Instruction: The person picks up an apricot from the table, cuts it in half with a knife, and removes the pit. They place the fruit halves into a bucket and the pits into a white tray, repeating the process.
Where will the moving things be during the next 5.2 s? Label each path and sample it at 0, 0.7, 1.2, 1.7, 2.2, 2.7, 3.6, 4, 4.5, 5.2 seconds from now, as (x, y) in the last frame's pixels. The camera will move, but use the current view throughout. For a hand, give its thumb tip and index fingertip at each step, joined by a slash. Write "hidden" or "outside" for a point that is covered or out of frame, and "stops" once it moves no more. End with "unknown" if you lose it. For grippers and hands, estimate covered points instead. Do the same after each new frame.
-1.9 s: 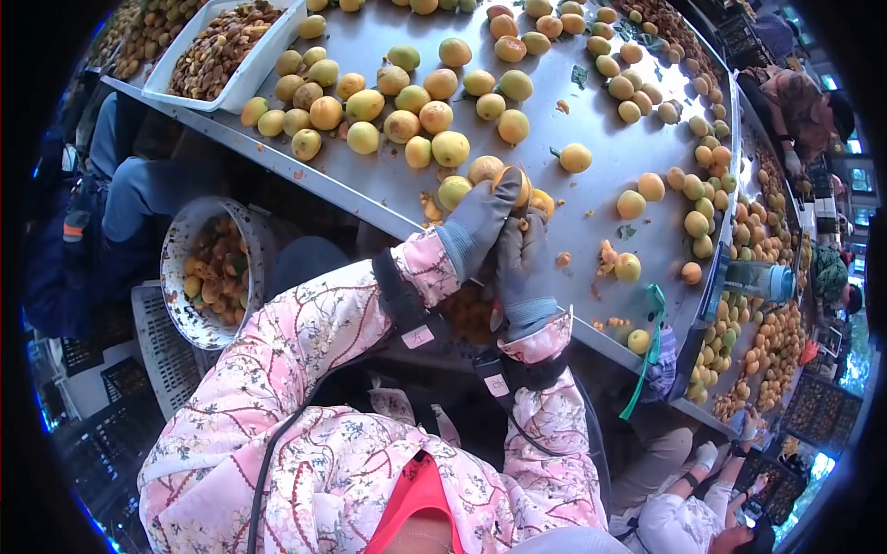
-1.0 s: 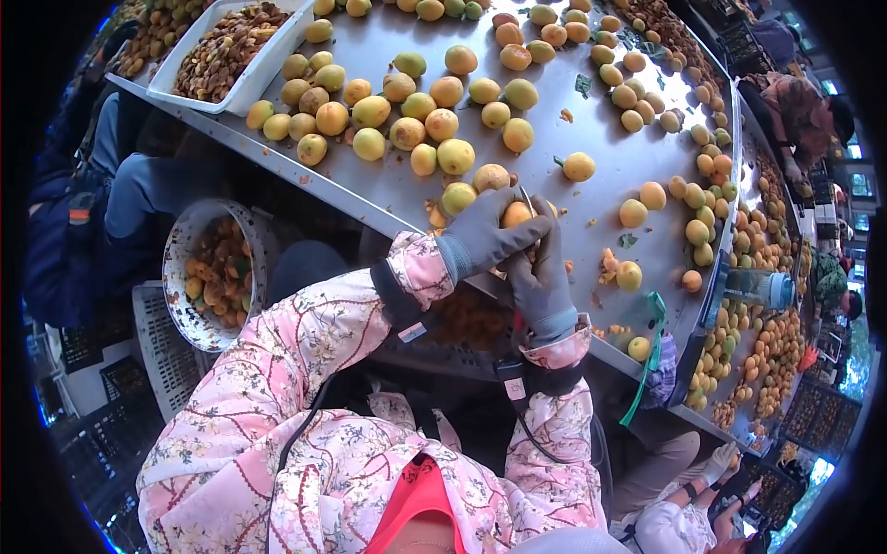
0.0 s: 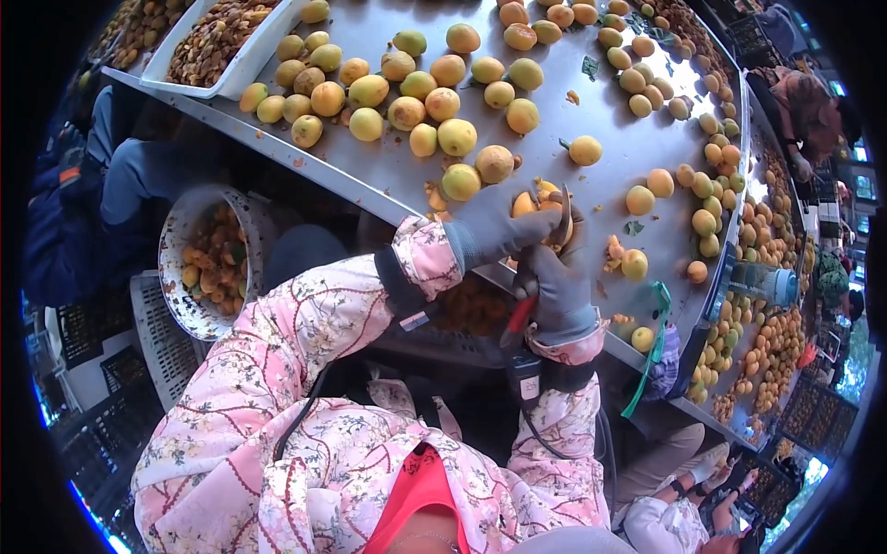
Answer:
red-handled knife: (538, 280) (532, 275) (624, 264) (605, 247) (591, 245) (560, 253) (591, 244) (593, 248) (556, 262) (707, 206)
orange apricot: (534, 212) (531, 209) (525, 213) (523, 213) (514, 206) (508, 200) (518, 186) (512, 185) (528, 226) hidden
left hand: (562, 225)/(553, 218) (541, 217)/(545, 226) (536, 195)/(555, 203) (525, 179)/(547, 204) (511, 174)/(535, 191) (510, 168)/(531, 188) (527, 195)/(535, 167) (505, 201)/(534, 167) (523, 242)/(556, 191) (529, 208)/(540, 183)
right hand: (531, 250)/(548, 204) (534, 236)/(542, 189) (677, 252)/(680, 228) (637, 230)/(623, 208) (606, 228)/(586, 220) (558, 238)/(554, 227) (602, 237)/(594, 229) (596, 233)/(585, 222) (532, 258)/(556, 214) (694, 196)/(695, 189)

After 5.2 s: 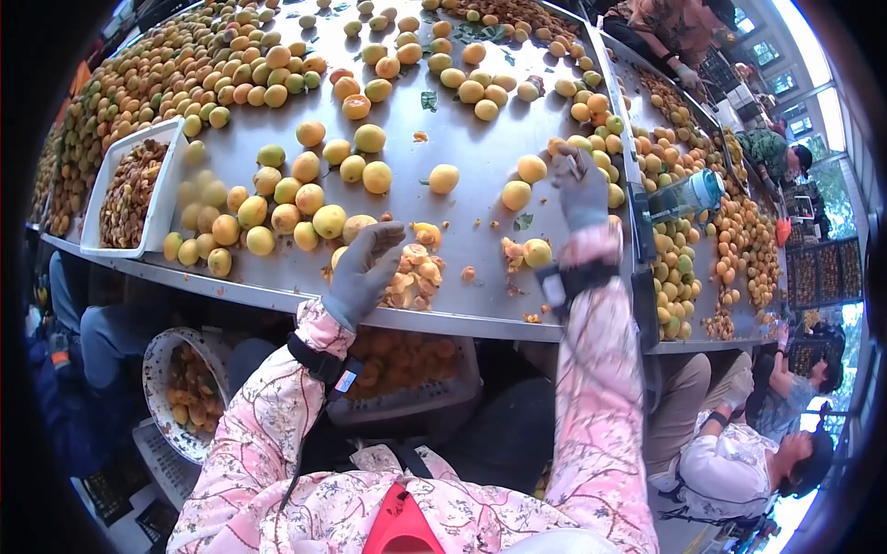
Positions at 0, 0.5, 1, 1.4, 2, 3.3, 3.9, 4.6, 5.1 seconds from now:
red-handled knife: (575, 163) (550, 173) (459, 282) (460, 277) (422, 250) (425, 257) (409, 281) (419, 284) (398, 283)
yellow apricot: (532, 168) (529, 150) (396, 246) (390, 243) (391, 260) (380, 247) (360, 249) (355, 245) (345, 246)
left hand: (398, 255)/(399, 229) (404, 255)/(404, 230) (388, 250)/(398, 227) (366, 228)/(395, 225) (370, 232)/(399, 251) (355, 216)/(391, 230) (350, 231)/(377, 227) (341, 222)/(379, 223) (328, 222)/(364, 230)
right hand: (557, 162)/(558, 156) (536, 138)/(532, 155) (439, 270)/(435, 261) (451, 271)/(440, 268) (423, 253)/(415, 232) (445, 244)/(427, 272) (418, 298)/(412, 263) (419, 284)/(415, 249) (402, 297)/(398, 260)

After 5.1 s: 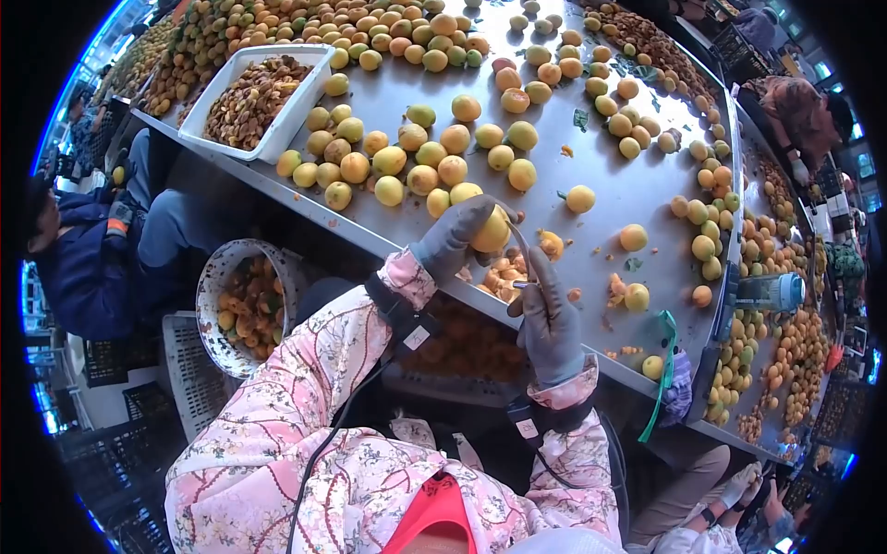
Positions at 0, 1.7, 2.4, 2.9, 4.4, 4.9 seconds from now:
red-handled knife: (527, 281) hidden hidden hidden (544, 273) (551, 283)
yellow apricot: (488, 229) (362, 362) (353, 408) (356, 430) (525, 227) (534, 240)
left hand: (485, 201)/(509, 220) (381, 382)/(374, 344) (372, 427)/(358, 394) (379, 459)/(360, 412) (536, 219)/(535, 226) (540, 232)/(542, 229)

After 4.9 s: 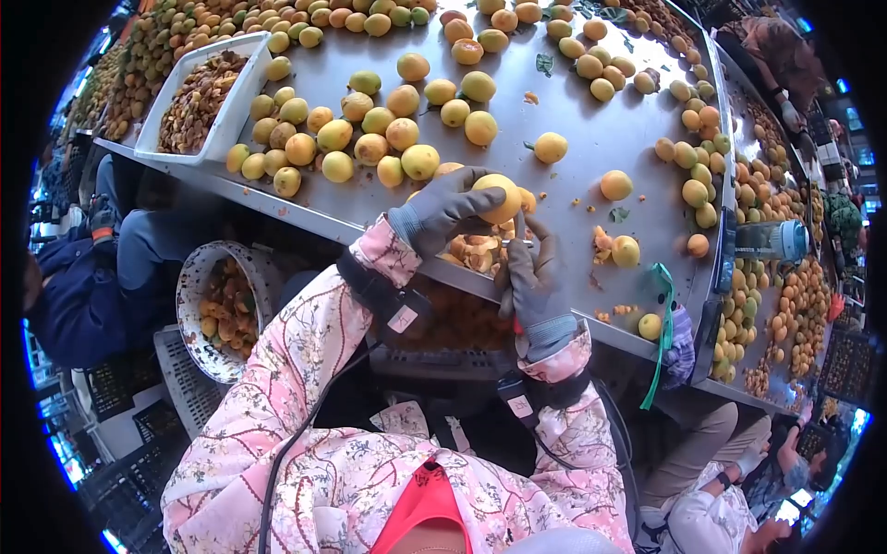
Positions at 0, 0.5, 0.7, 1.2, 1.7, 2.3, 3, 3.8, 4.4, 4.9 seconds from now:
red-handled knife: (521, 245) (524, 237) (512, 253) (492, 304) (509, 238) (493, 221) (519, 280) (508, 320) (529, 306) (530, 344)
yellow apricot: (496, 198) (502, 195) (505, 195) (509, 193) (511, 196) (493, 191) (508, 217) (514, 241) (496, 226) (458, 198)
left hand: (500, 189)/(506, 185) (509, 188)/(516, 185) (507, 189)/(519, 192) (504, 180)/(524, 192) (507, 174)/(523, 189) (490, 159)/(503, 182) (537, 232)/(524, 214) (536, 252)/(528, 237) (505, 209)/(519, 208) (450, 163)/(479, 171)
right hand: (518, 242)/(517, 227) (519, 236)/(520, 240) (507, 234)/(505, 236) (510, 220)/(513, 216) (505, 224)/(512, 227) (484, 223)/(505, 220) (499, 247)/(520, 187) (498, 284)/(516, 222) (528, 261)/(542, 224) (518, 303)/(530, 243)

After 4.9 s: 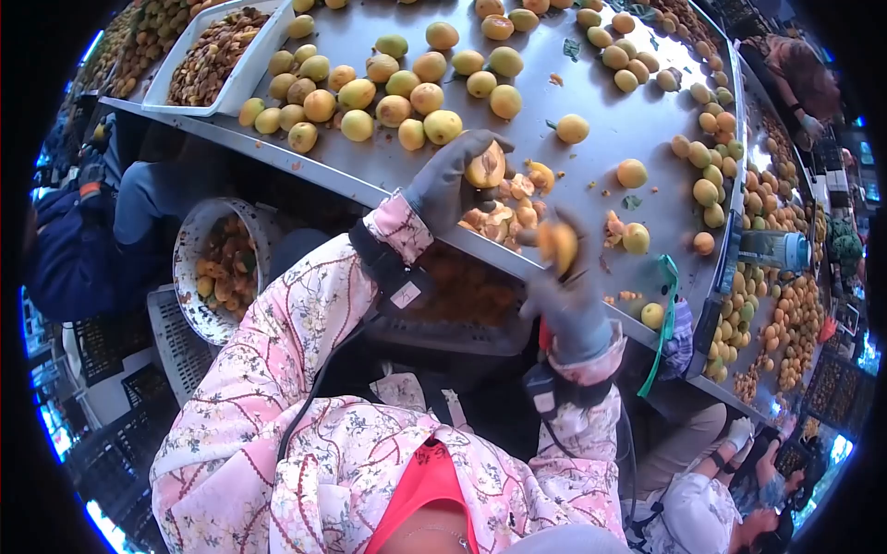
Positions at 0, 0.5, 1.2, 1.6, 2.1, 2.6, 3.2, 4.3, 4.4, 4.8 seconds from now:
red-handled knife: (546, 316) (629, 231) (601, 229) (577, 223) (578, 233) (567, 231) (591, 229) (576, 229) (584, 228) (606, 222)
yellow apricot: (485, 165) (505, 188) (513, 188) (504, 177) (504, 178) (502, 173) (505, 173) (514, 186) (520, 197) (531, 206)
left hand: (482, 128)/(508, 140) (504, 153)/(533, 170) (514, 161)/(532, 167) (497, 146)/(517, 153) (496, 150)/(519, 159) (497, 142)/(519, 157) (494, 140)/(520, 156) (511, 152)/(538, 168) (525, 173)/(539, 196) (546, 187)/(550, 193)
right hand: (538, 273)/(554, 216) (666, 194)/(673, 173) (595, 205)/(573, 203) (578, 200)/(557, 194) (566, 210)/(558, 203) (573, 209)/(547, 200) (596, 205)/(576, 202) (575, 201)/(555, 196) (572, 198)/(556, 202) (611, 196)/(586, 203)

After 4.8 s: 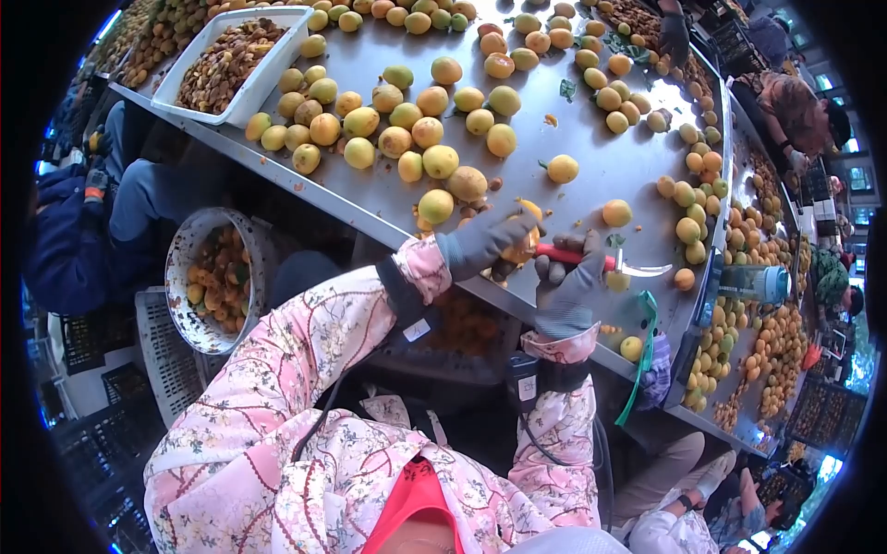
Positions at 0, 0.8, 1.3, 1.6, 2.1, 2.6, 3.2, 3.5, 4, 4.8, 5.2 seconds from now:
red-handled knife: (589, 260) (530, 251) (519, 236) (548, 231) (576, 243) (475, 187) (544, 234) (565, 247) (536, 238) (498, 274) (492, 264)
yellow apricot: (520, 242) (509, 237) (510, 227) (510, 222) (502, 225) hidden hidden hidden hidden hidden hidden
brownish-orange apricot: (467, 184) (467, 184) (467, 184) (467, 184) (467, 184) (477, 195) (489, 208) (488, 190) (473, 188) (469, 189) (479, 192)
left hand: (534, 226)/(538, 231) (514, 198)/(527, 223) (517, 215)/(520, 227) (519, 235)/(527, 225) (509, 236)/(509, 211) (458, 213)/(458, 208) (486, 230)/(497, 189) (469, 168)/(504, 187) (461, 156)/(492, 179) (462, 178)/(476, 165) (484, 188)/(489, 174)
right hand: (595, 236)/(571, 242) (517, 260)/(526, 236) (508, 234)/(519, 222) (527, 223)/(525, 219) (558, 229)/(549, 223) (462, 192)/(473, 160) (532, 218)/(513, 230) (545, 241)/(548, 238) (535, 237)/(543, 209) (511, 253)/(509, 222) (501, 250)/(501, 220)

